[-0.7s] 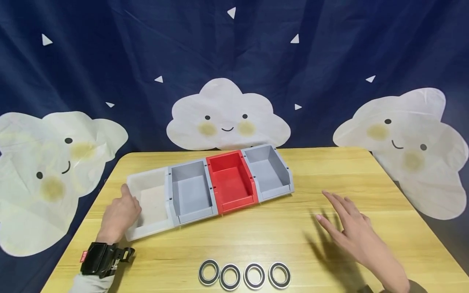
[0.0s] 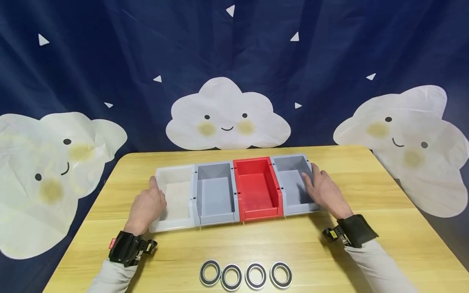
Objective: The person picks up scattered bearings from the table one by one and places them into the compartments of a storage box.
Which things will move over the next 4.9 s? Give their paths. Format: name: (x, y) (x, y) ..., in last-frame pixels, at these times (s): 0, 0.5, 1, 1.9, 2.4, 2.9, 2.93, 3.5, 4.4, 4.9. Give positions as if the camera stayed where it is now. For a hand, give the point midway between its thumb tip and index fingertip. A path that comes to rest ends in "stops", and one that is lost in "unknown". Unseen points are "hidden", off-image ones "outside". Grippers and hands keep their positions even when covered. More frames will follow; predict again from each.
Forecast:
four-compartment storage box: (236, 191) (245, 200) (247, 203) stops
black and silver ring bearing: (281, 275) (281, 275) (281, 275) (281, 274) (281, 274) (285, 272) (286, 271) (298, 241) (319, 192) (317, 181)
left hand: (154, 186) (163, 190) (164, 193) stops
right hand: (309, 171) (325, 181) (325, 183) (274, 281) (275, 282) (278, 279) (278, 278) (290, 245) (311, 194) (311, 183)

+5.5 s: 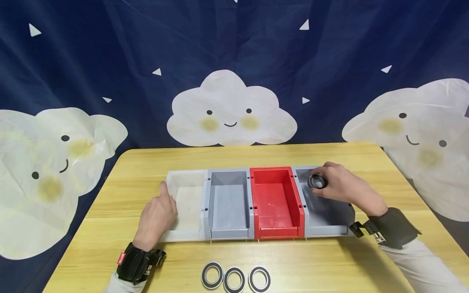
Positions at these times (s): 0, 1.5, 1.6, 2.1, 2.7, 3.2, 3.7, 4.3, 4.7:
black and silver ring bearing: (317, 181) (309, 190) stops
right hand: (314, 184) (308, 192) (308, 192) (306, 186) (259, 251) (253, 286) (251, 292) stops

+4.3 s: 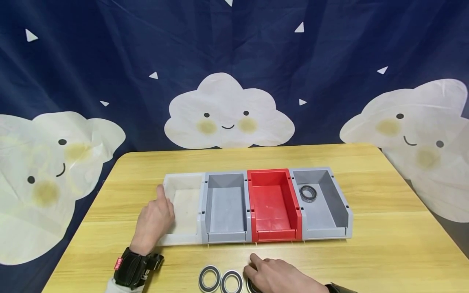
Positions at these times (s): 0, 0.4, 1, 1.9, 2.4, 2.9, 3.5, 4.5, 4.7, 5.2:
black and silver ring bearing: (256, 282) (257, 282) (261, 272) (272, 220) (276, 196) (272, 186) (264, 193) (262, 198) stops
right hand: outside outside (255, 283) (264, 223) (271, 199) (267, 190) (262, 198) (264, 206) (263, 205) (265, 202)

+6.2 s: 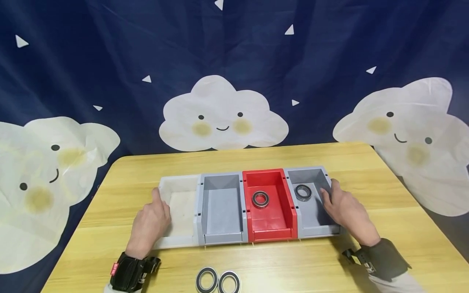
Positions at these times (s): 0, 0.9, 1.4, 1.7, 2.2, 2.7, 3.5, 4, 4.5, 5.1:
black and silver ring bearing: (229, 284) (229, 284) (229, 283) (229, 283) (230, 282) (231, 282) (225, 237) (234, 207) (232, 195) (229, 194)
left hand: (159, 199) (204, 231) outside outside outside outside (231, 241) (236, 213) (235, 200) (231, 197)

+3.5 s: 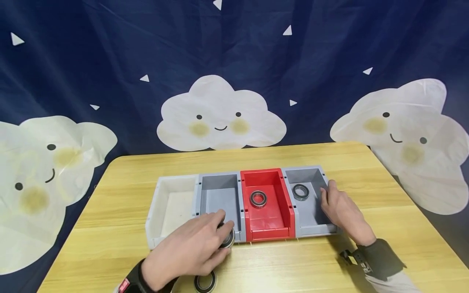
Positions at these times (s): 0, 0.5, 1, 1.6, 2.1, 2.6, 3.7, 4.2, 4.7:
black and silver ring bearing: (224, 236) (232, 207) (231, 195) (227, 194) (225, 196) (231, 196) (228, 197) stops
left hand: (229, 240) (235, 213) (234, 200) (230, 196) (227, 203) (231, 202) (229, 203) (210, 242) (207, 284)

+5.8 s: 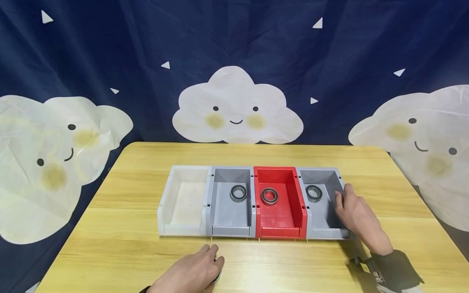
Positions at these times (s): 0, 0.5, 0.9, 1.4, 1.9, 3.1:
black and silver ring bearing: (213, 271) (204, 258) (190, 225) (190, 194) (193, 184) (195, 190)
left hand: (209, 275) (207, 264) (193, 229) (190, 200) (194, 190) (195, 196)

